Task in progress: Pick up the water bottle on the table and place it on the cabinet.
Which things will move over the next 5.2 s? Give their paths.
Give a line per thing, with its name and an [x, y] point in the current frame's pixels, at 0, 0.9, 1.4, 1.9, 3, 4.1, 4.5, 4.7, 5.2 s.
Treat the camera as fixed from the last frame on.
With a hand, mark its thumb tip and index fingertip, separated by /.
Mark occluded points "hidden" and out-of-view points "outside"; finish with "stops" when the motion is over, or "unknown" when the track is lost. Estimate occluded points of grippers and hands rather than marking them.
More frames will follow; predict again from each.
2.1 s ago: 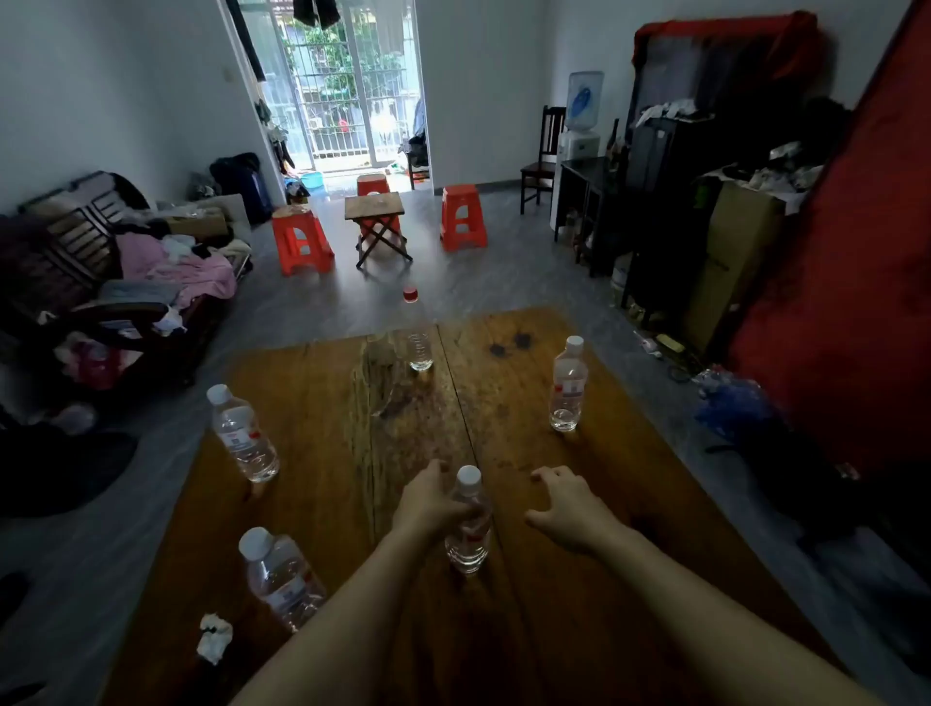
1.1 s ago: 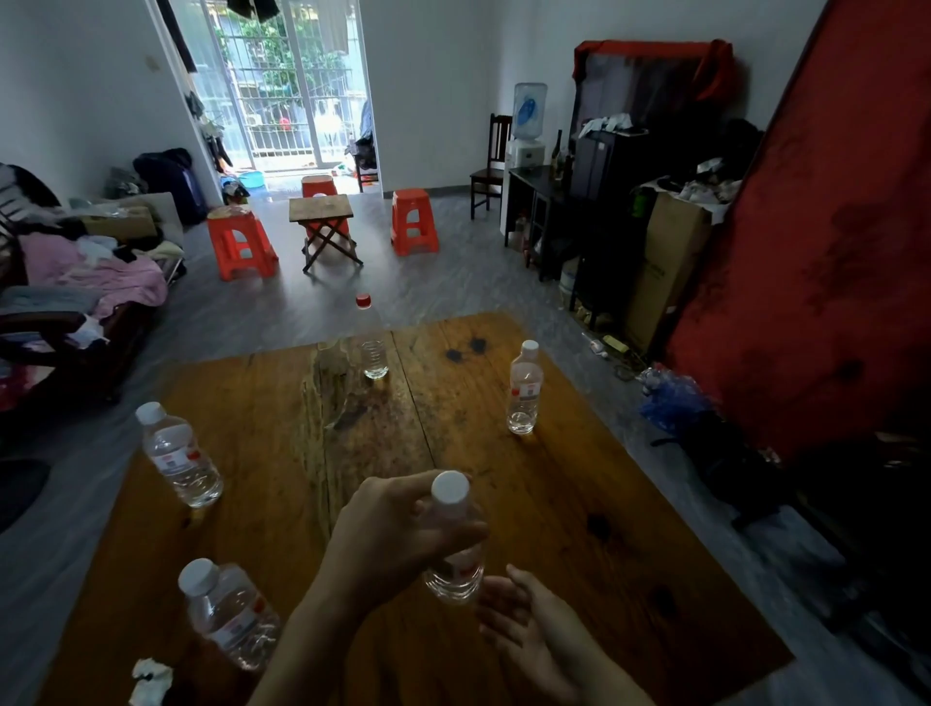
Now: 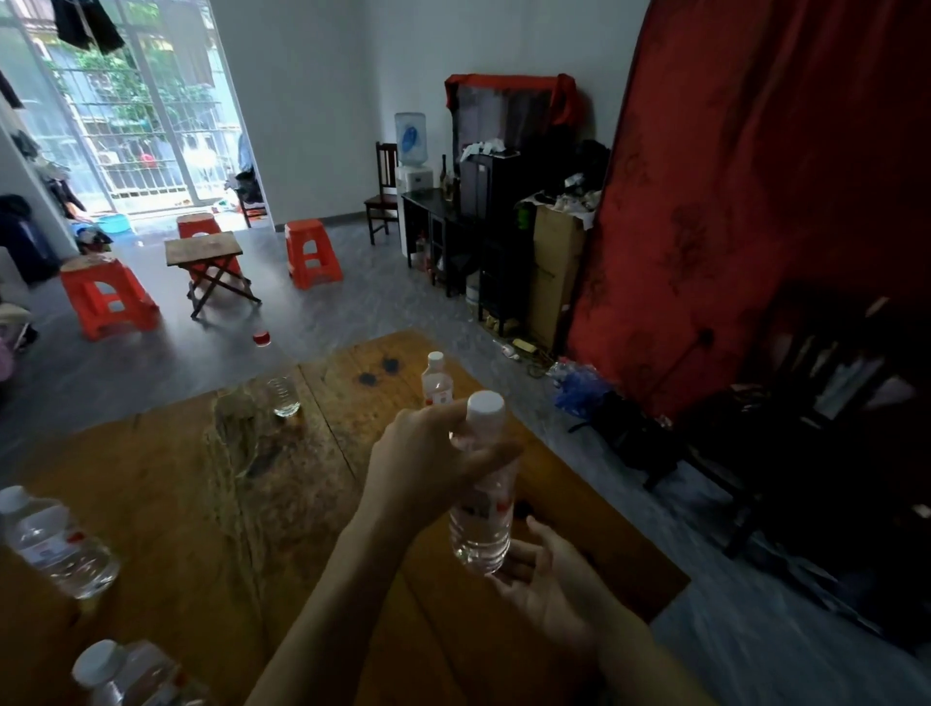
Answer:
clear water bottle with white cap and red-white label: [483, 491] outside outside outside [698, 187] [530, 157] [510, 140] [492, 143] [440, 134]
left hand: [520, 441]/[498, 427] outside outside outside [706, 155]/[685, 160] [536, 136]/[524, 137] [515, 124]/[508, 128] [497, 130]/[493, 129] [445, 123]/[442, 123]
right hand: [521, 524]/[484, 551] outside outside outside/[917, 340] [683, 226]/[666, 249] [533, 188]/[521, 205] [509, 174]/[498, 189] [493, 173]/[483, 188] [446, 162]/[436, 175]

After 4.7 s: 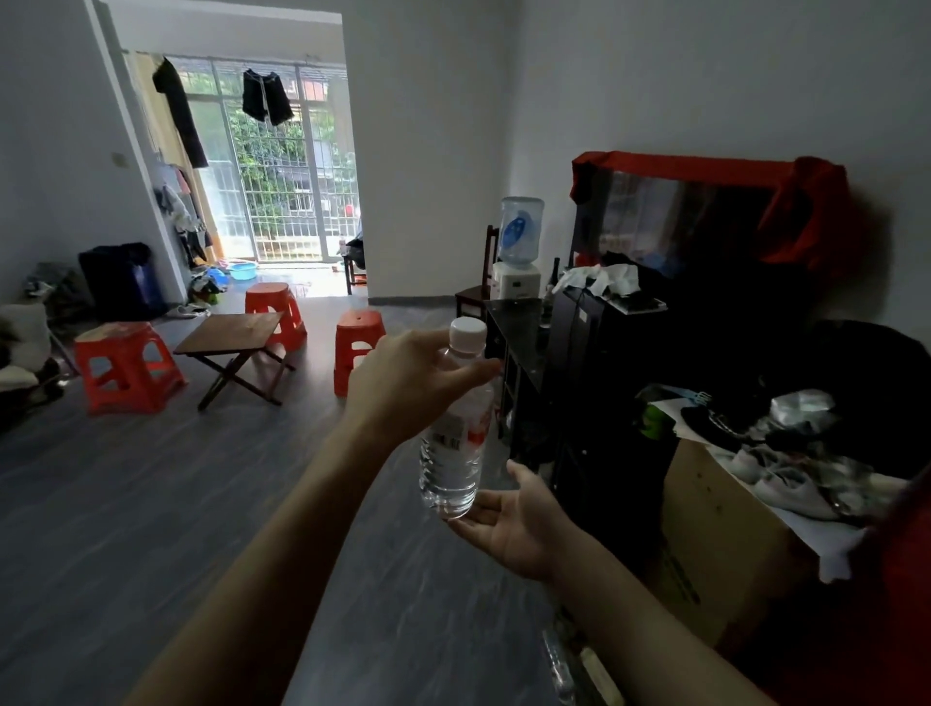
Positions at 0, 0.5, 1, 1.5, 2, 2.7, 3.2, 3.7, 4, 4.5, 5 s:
clear water bottle with white cap and red-white label: [455, 424] [405, 312] [417, 283] [431, 247] [420, 236] [449, 222] [485, 217] [521, 226] [527, 227] [532, 252] [535, 288]
left hand: [499, 365]/[487, 355] [426, 268]/[415, 269] [433, 247]/[424, 249] [443, 216]/[438, 219] [429, 209]/[425, 213] [455, 201]/[453, 204] [490, 197]/[489, 201] [522, 207]/[524, 211] [526, 206]/[531, 212] [533, 235]/[532, 237] [537, 270]/[541, 272]
right hand: [499, 462]/[449, 507] [437, 346]/[405, 373] [442, 310]/[416, 330] [452, 269]/[430, 284] [437, 254]/[418, 263] [462, 238]/[447, 248] [496, 232]/[482, 240] [527, 240]/[515, 246] [531, 242]/[520, 247] [540, 270]/[529, 275] [542, 285]/[533, 292]

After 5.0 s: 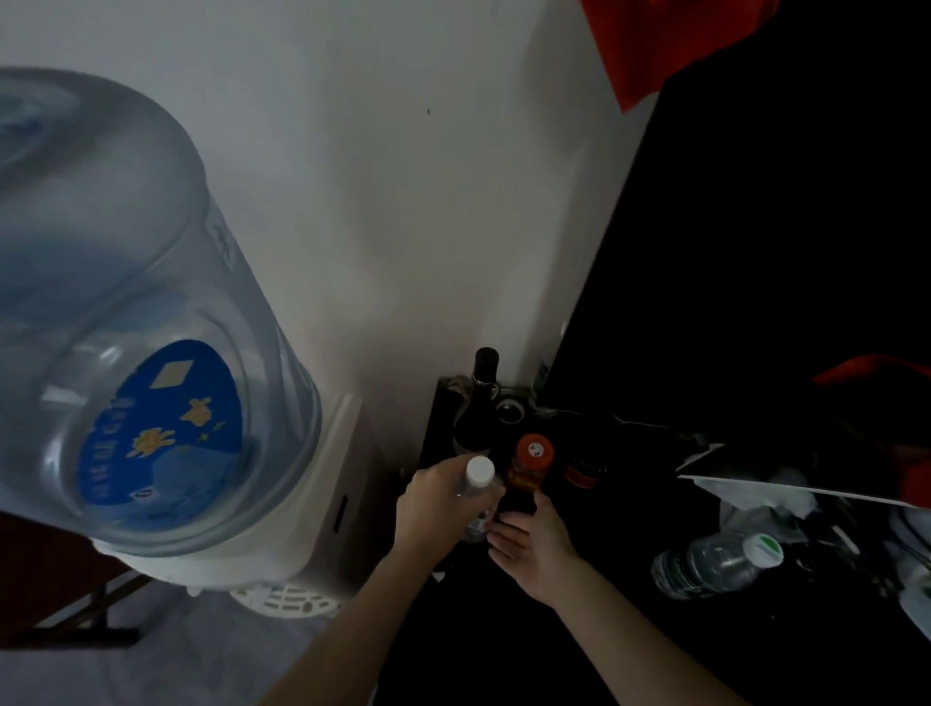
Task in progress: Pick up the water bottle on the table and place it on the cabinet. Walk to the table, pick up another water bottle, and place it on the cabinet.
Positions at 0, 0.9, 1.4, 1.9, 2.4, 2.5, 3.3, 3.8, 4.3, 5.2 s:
left hand: [504, 487]/[488, 462] [469, 507]/[450, 449] [484, 426]/[470, 383] [582, 623]/[572, 489] outside outside unknown
right hand: [533, 492]/[494, 524] [550, 455]/[515, 489] [592, 425]/[600, 399] outside/[837, 546] unknown

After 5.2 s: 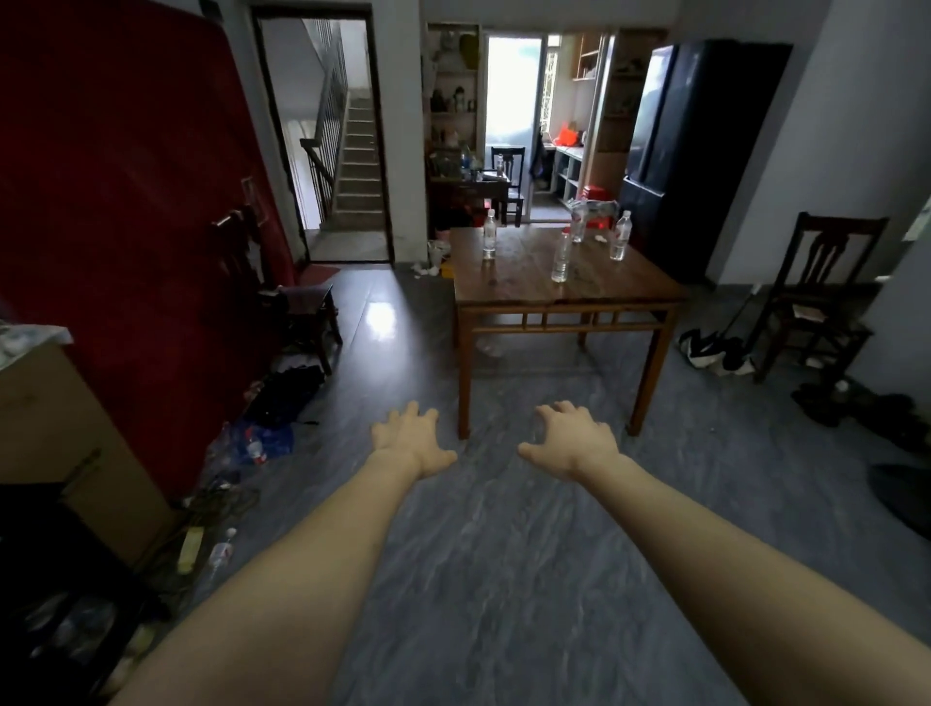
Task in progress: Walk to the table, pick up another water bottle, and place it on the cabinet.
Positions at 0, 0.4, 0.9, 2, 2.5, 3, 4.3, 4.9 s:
clear water bottle with white cap and red-white label: [489, 236] [489, 236] [489, 236] [489, 236] [489, 236] [489, 236] [491, 235] [488, 194]
left hand: [455, 452]/[432, 418] [482, 384]/[465, 364] [506, 311]/[490, 299] [473, 261]/[464, 255] [490, 240]/[480, 233] [487, 238]/[477, 233] [493, 238]/[491, 230] [492, 195]/[489, 188]
right hand: [516, 443]/[539, 408] [533, 371]/[553, 351] [540, 301]/[552, 290] [496, 245]/[504, 242] [509, 233]/[516, 229] [505, 234]/[511, 231] [499, 247]/[504, 245] [498, 224]/[493, 228]

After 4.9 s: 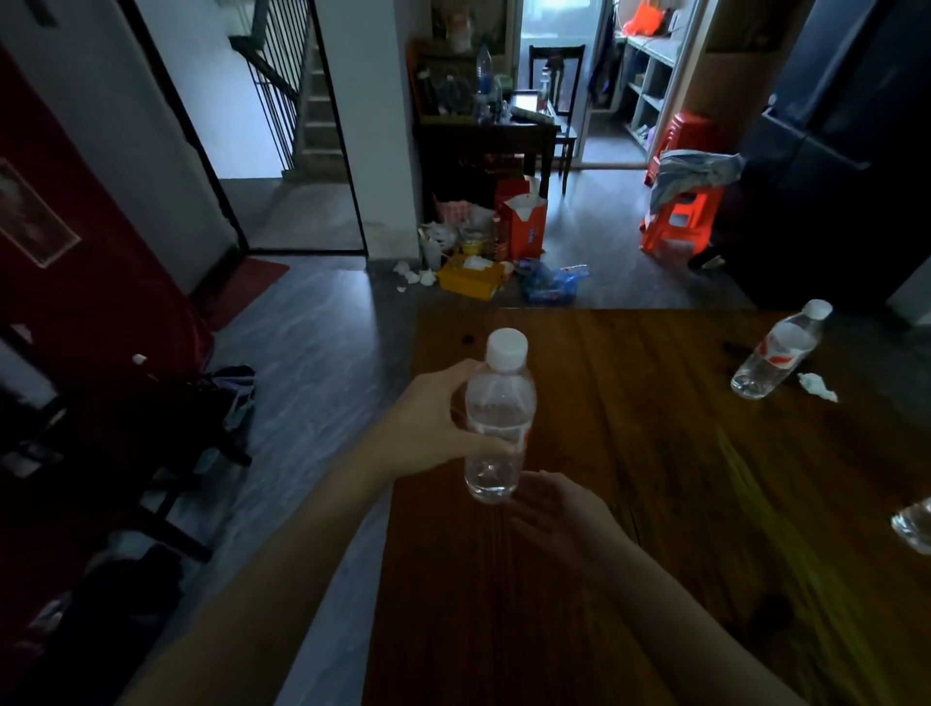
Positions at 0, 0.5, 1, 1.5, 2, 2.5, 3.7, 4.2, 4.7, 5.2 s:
clear water bottle with white cap and red-white label: [499, 419] [506, 440] [496, 458] [354, 623] hidden hidden hidden hidden hidden hidden
left hand: [514, 443]/[506, 374] [525, 466]/[512, 386] [511, 480]/[493, 399] [396, 656]/[339, 540] unknown
right hand: [535, 477]/[515, 480] [543, 486]/[513, 494] [538, 496]/[507, 508] [427, 599]/[397, 622] outside unknown

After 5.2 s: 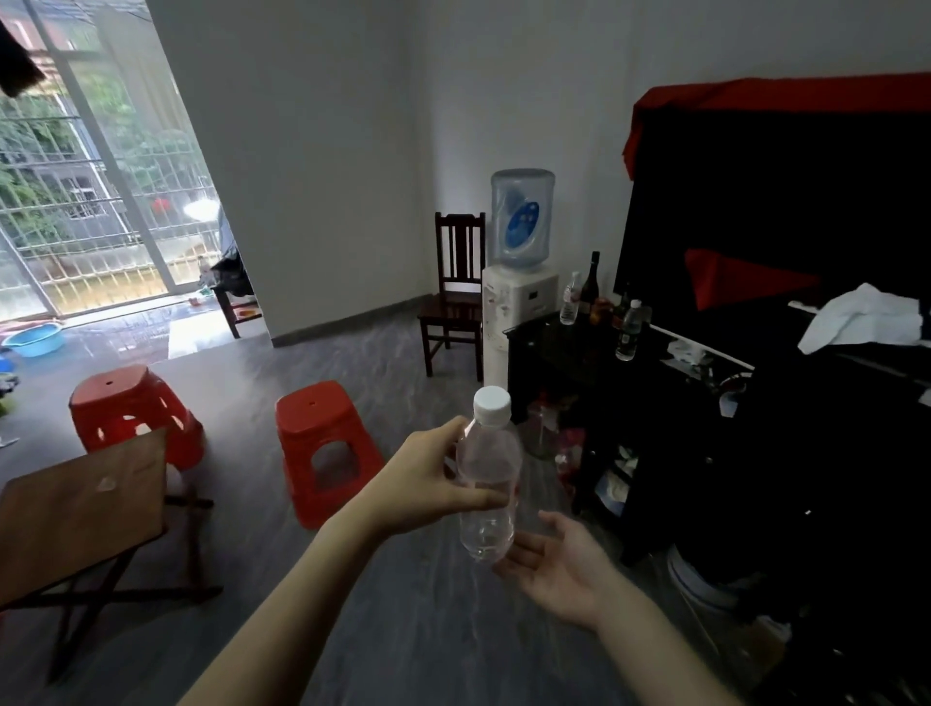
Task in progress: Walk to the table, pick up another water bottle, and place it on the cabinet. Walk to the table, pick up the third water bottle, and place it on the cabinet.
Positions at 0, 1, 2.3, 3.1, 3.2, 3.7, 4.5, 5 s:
clear water bottle with white cap and red-white label: [489, 477] [488, 292] [567, 256] [594, 289] [595, 290] [597, 302] stops
left hand: [504, 496]/[493, 446] [494, 300]/[495, 278] [569, 259]/[577, 252] [591, 292]/[602, 286] [593, 294]/[602, 288] [595, 305]/[604, 300] [589, 304]/[604, 297] [598, 258]/[607, 252]
right hand: [533, 517]/[498, 543] [513, 335]/[493, 345] [579, 291]/[564, 296] [602, 315]/[594, 319] [603, 318]/[596, 321] [608, 315]/[598, 322] [618, 287]/[615, 297] [619, 251]/[633, 246]

